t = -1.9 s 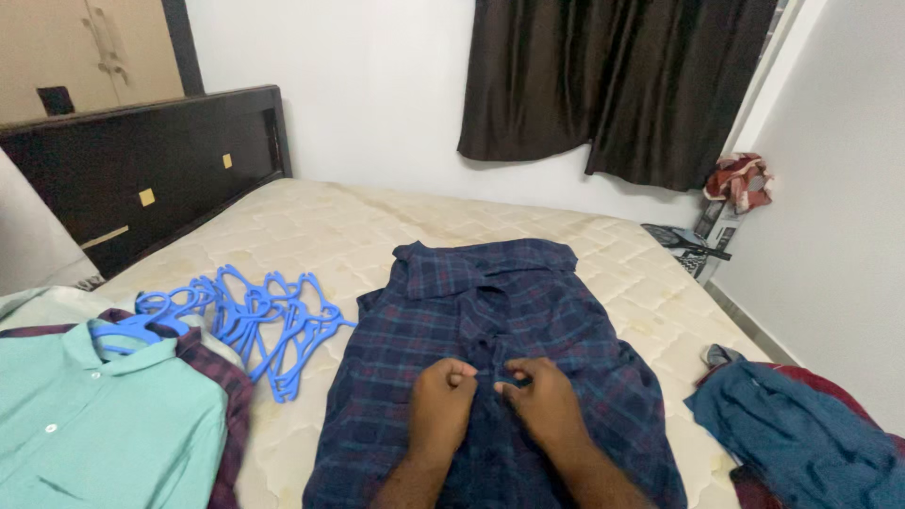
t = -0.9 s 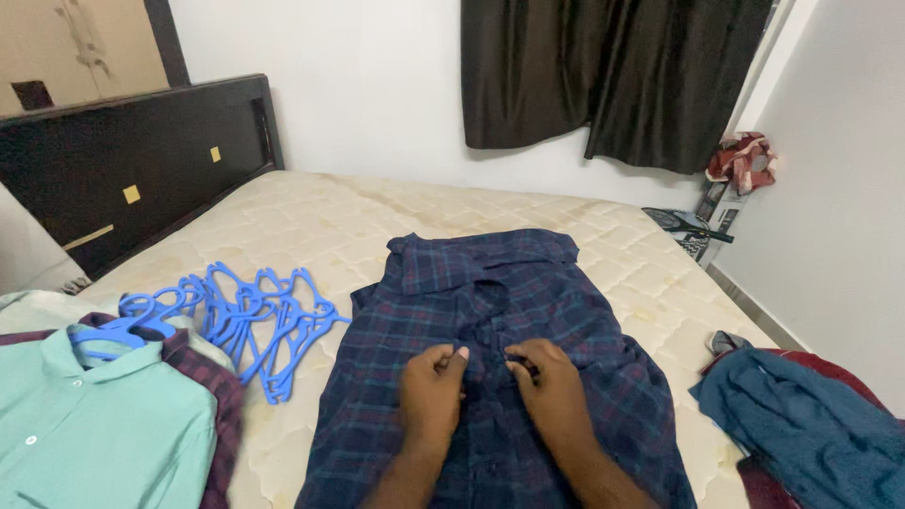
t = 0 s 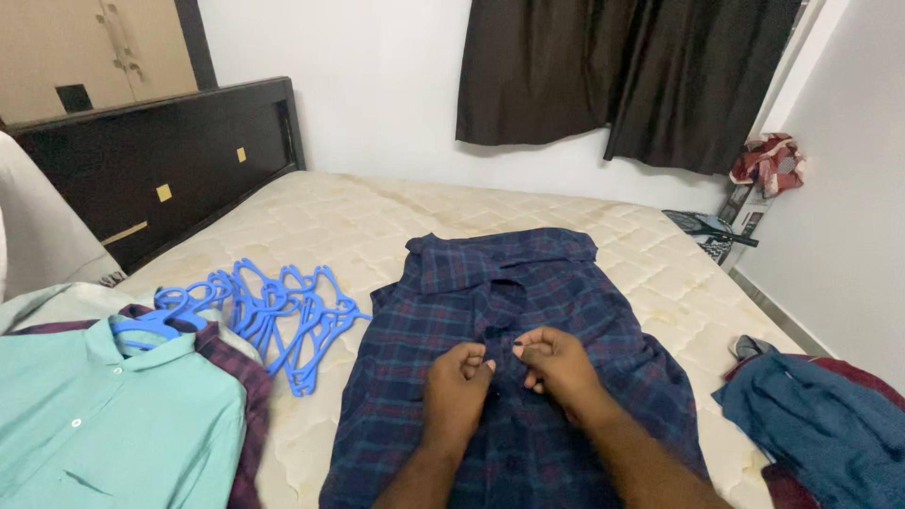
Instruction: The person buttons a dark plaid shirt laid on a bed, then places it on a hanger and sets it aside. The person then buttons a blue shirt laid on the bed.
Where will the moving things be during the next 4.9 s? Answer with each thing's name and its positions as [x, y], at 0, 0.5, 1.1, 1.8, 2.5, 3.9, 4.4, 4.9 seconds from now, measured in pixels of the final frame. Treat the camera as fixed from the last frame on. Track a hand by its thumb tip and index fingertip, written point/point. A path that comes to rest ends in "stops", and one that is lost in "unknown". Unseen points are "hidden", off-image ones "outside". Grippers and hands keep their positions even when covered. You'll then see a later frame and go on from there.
right hand: [518, 351]/[517, 348] [505, 358]/[508, 354] [519, 349]/[517, 344] [505, 366]/[500, 358] [502, 368]/[502, 362] stops

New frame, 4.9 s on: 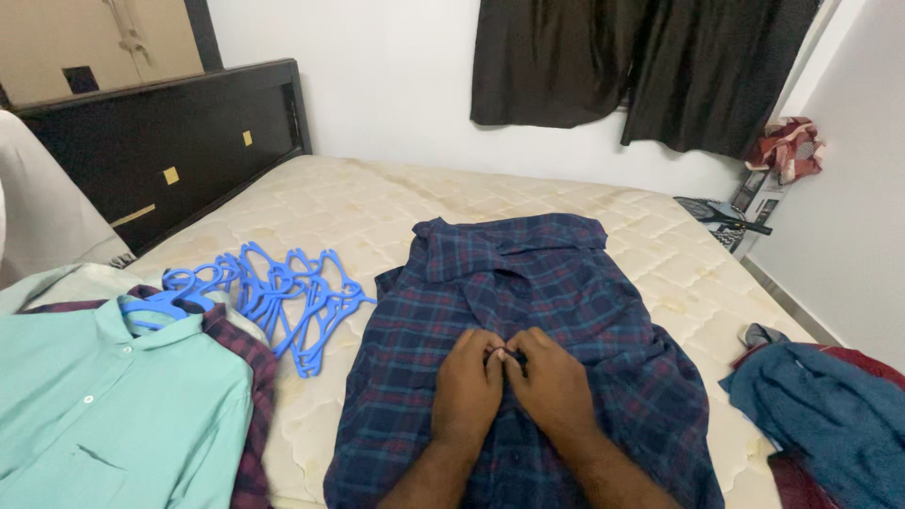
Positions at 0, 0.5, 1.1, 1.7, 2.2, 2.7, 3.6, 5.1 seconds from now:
left hand: [498, 350]/[497, 345] [502, 350]/[498, 343] [499, 345]/[493, 341] [500, 350]/[495, 348] [497, 352]/[493, 355] [502, 352]/[500, 344] [494, 350]/[490, 345] [472, 343]/[475, 345]

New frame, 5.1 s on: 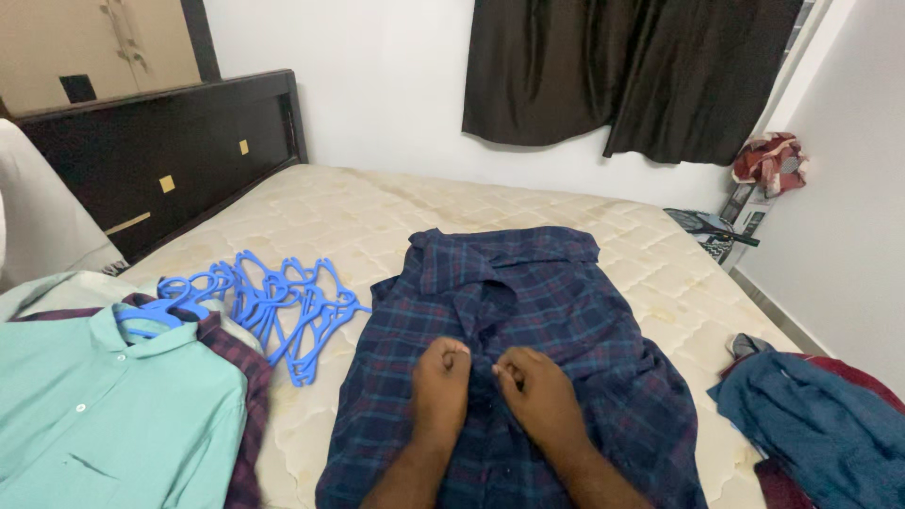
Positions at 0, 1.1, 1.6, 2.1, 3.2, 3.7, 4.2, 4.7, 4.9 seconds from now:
left hand: [464, 352]/[466, 353] [457, 353]/[458, 342] [465, 357]/[463, 349] [461, 355]/[465, 342] [473, 345]/[476, 350] [494, 363]/[478, 361] [490, 363]/[481, 354] stops
right hand: [494, 370]/[502, 369] [485, 370]/[485, 347] [518, 342]/[516, 342] [513, 358]/[515, 344] [509, 360]/[505, 347] [507, 372]/[500, 359] [503, 367]/[504, 350] [502, 364]/[502, 355] [501, 368]/[503, 363]

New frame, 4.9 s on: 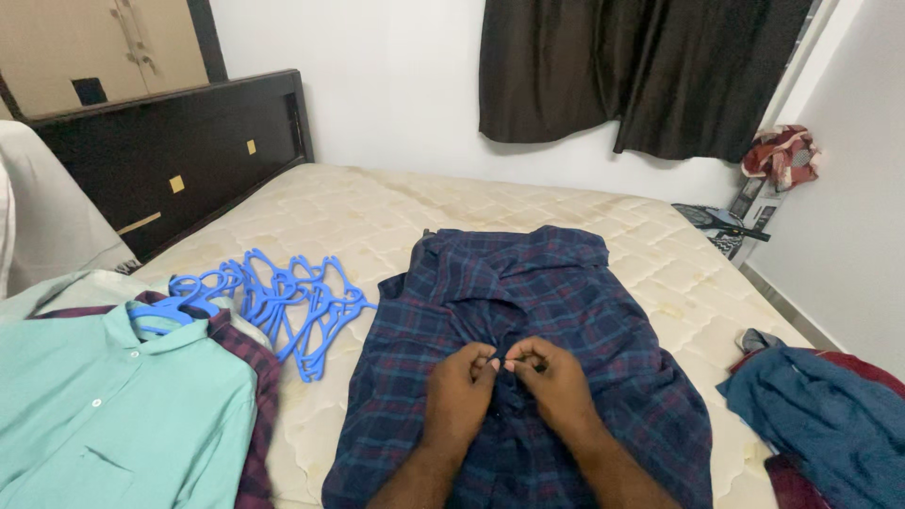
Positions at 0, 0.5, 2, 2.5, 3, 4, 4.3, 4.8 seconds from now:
right hand: [509, 366]/[511, 361] [504, 368]/[503, 326] [503, 368]/[512, 361] [504, 362]/[509, 357] [503, 364]/[513, 355] [503, 363]/[515, 361] [501, 367]/[510, 360] [505, 364]/[513, 332]

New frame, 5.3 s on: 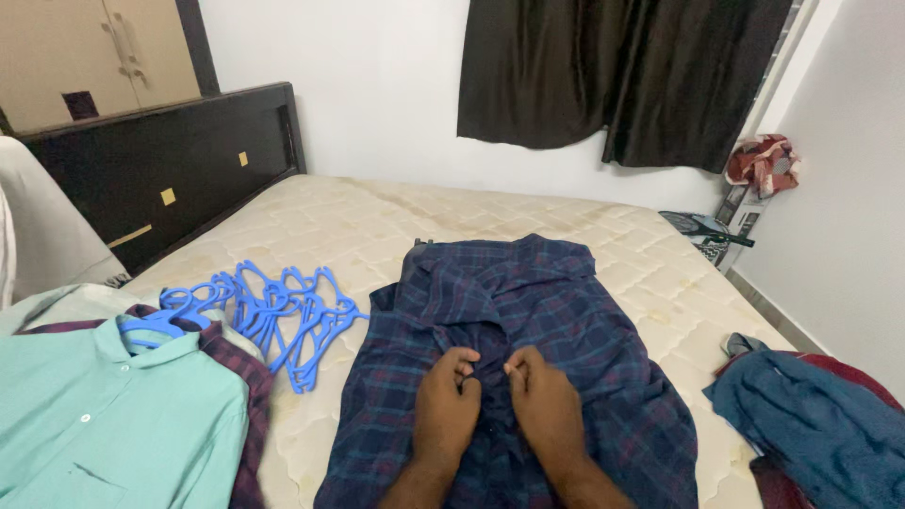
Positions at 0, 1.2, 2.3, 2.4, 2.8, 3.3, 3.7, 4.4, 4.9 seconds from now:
left hand: [470, 382]/[472, 359] [450, 330]/[449, 359] [487, 354]/[475, 366] [497, 362]/[484, 365] [499, 359]/[489, 354] [499, 372]/[492, 355] [498, 364]/[495, 362] stops
right hand: [510, 368]/[517, 366] [501, 369]/[494, 362] [540, 349]/[537, 348] [524, 355]/[524, 348] [505, 379]/[505, 365] [503, 374]/[514, 367] [507, 372]/[513, 371] [511, 368]/[513, 364] [511, 374]/[519, 328]

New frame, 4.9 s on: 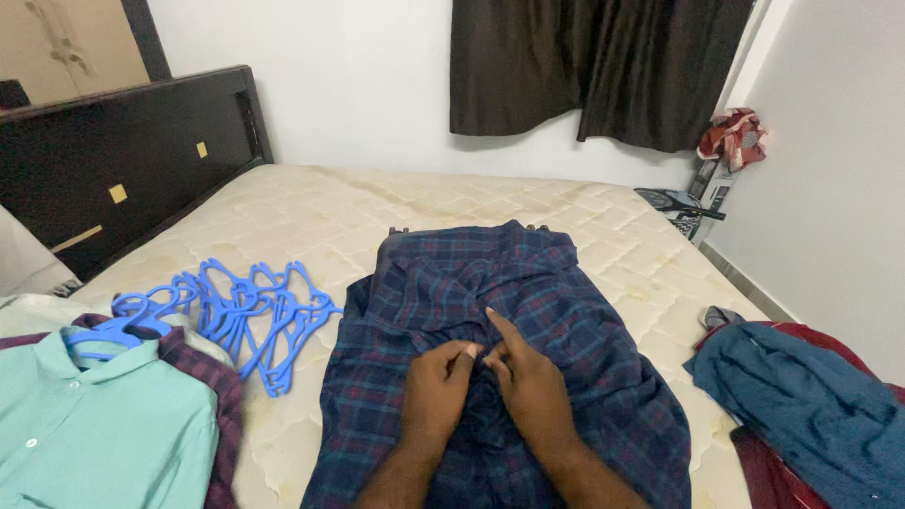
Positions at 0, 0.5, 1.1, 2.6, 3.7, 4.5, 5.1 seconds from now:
dark navy plaid shirt: [484, 359] [483, 359] [482, 359] [463, 351] [458, 354] [489, 351] [481, 353]
left hand: [473, 349]/[476, 348] [475, 354]/[477, 352] [476, 356]/[478, 348] [414, 328]/[418, 351] [425, 336]/[390, 319] [458, 348]/[424, 312] [459, 340]/[450, 331]
right hand: [488, 364]/[495, 316] [487, 358]/[487, 346] [486, 357]/[491, 352] [472, 361]/[474, 352] [463, 354]/[463, 339] [521, 319]/[526, 320] [473, 345]/[476, 331]

